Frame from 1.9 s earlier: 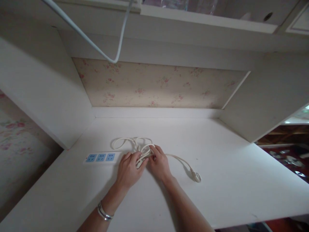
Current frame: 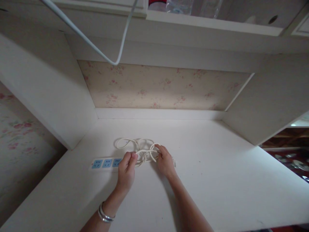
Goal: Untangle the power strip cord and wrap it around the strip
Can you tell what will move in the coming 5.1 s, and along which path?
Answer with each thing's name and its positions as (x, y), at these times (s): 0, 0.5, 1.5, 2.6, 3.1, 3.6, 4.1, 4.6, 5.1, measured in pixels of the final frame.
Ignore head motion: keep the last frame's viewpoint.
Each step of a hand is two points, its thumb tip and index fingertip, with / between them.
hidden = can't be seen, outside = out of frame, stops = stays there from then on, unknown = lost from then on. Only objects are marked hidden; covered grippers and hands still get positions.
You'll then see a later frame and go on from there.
white power strip with blue sockets and cord: (113, 163) (105, 169) (107, 171) stops
left hand: (135, 155)/(136, 163) (146, 156)/(154, 169) (144, 189)/(147, 189) (129, 178)/(123, 192) (145, 159)/(145, 161) (146, 157)/(146, 159) (147, 157)/(147, 160) (145, 159)/(146, 156) (141, 158)/(143, 156)
right hand: (162, 156)/(154, 146) (156, 160)/(148, 152) (160, 154)/(157, 155) (152, 161)/(151, 164) (152, 162)/(153, 165) (152, 154)/(153, 153) (150, 154)/(148, 156) (149, 159)/(149, 161) (149, 161)/(147, 160)

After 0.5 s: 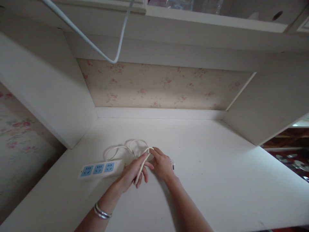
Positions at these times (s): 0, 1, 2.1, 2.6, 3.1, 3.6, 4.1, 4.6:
white power strip with blue sockets and cord: (104, 168) (106, 170) (108, 167) stops
left hand: (145, 155)/(153, 169) (143, 189)/(146, 189) (129, 177)/(122, 191) (145, 158)/(144, 160) (145, 156)/(145, 158) (147, 157)/(146, 160) (144, 158)/(145, 155) (141, 157)/(142, 156)
right hand: (156, 160)/(148, 151) (159, 154)/(157, 154) (152, 160)/(151, 163) (152, 162)/(152, 164) (151, 154)/(152, 152) (150, 153)/(147, 155) (149, 159)/(149, 160) (149, 161)/(147, 160)

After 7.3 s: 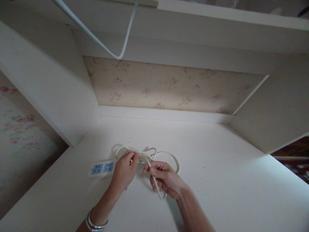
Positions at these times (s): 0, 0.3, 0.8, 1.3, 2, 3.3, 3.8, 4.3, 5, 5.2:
white power strip with blue sockets and cord: (108, 168) (106, 170) (105, 171) (105, 170) (110, 169) (82, 158) (78, 145) (77, 146) (78, 147) (79, 148)
left hand: (138, 153)/(139, 159) (134, 152)/(136, 153) (135, 153)/(136, 158) (131, 149)/(134, 150) (137, 179)/(152, 183) (116, 147)/(119, 143) (158, 158)/(158, 149) (164, 158)/(163, 159) (144, 164)/(145, 162) (143, 164)/(146, 157)
right hand: (151, 169)/(145, 171) (154, 189)/(150, 188) (150, 180)/(151, 178) (172, 163)/(175, 161) (187, 146)/(184, 148) (264, 96)/(259, 97) (243, 103)/(237, 103) (253, 89)/(246, 87) (218, 139)/(213, 137) (200, 137)/(197, 135)

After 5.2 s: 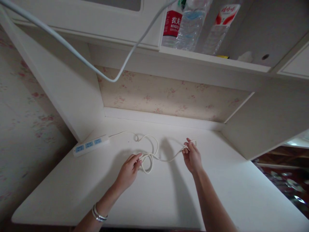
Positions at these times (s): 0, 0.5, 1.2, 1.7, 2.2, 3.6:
left hand: (141, 161)/(143, 155) (143, 158)/(146, 156) (136, 152)/(137, 152) (140, 154)/(142, 154) (138, 152)/(140, 151) (139, 155)/(141, 154)
right hand: (188, 142)/(187, 139) (147, 164)/(146, 160) (177, 227)/(173, 229) (150, 163)/(147, 159) (146, 161)/(147, 166) (147, 163)/(150, 175)

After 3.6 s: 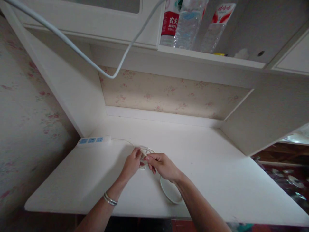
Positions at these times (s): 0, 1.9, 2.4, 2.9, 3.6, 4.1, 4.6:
left hand: (141, 150)/(142, 150) (112, 148)/(113, 149) (145, 207)/(150, 210) (161, 176)/(167, 175) (130, 134)/(130, 136) (121, 133)/(122, 135) (145, 147)/(142, 140)
right hand: (148, 156)/(151, 168) (254, 147)/(252, 150) unknown

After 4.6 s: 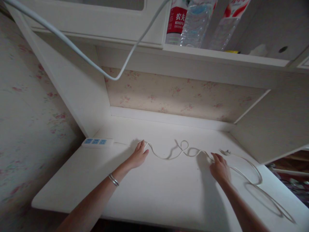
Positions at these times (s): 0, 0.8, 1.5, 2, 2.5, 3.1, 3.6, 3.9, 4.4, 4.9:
white power strip with blue sockets and cord: (98, 142) (101, 142) (131, 162) (141, 159) (147, 185) (152, 181) (145, 161) (152, 177) (160, 205) (150, 166)
left hand: (148, 150)/(145, 142) (99, 150)/(102, 140) (130, 172)/(128, 159) (140, 165)/(142, 153) (142, 192)/(152, 176) (145, 186)/(155, 166) (137, 164)/(152, 150) (144, 182)/(157, 167) (149, 208)/(168, 190) (143, 172)/(151, 150)
right hand: (215, 163)/(211, 154) (148, 168)/(140, 161) (148, 152)/(148, 143) (145, 171)/(148, 172) (152, 175)/(162, 175) (165, 152)/(165, 166) (158, 188)/(165, 190) (159, 172)/(169, 179) (161, 148)/(168, 164) unknown

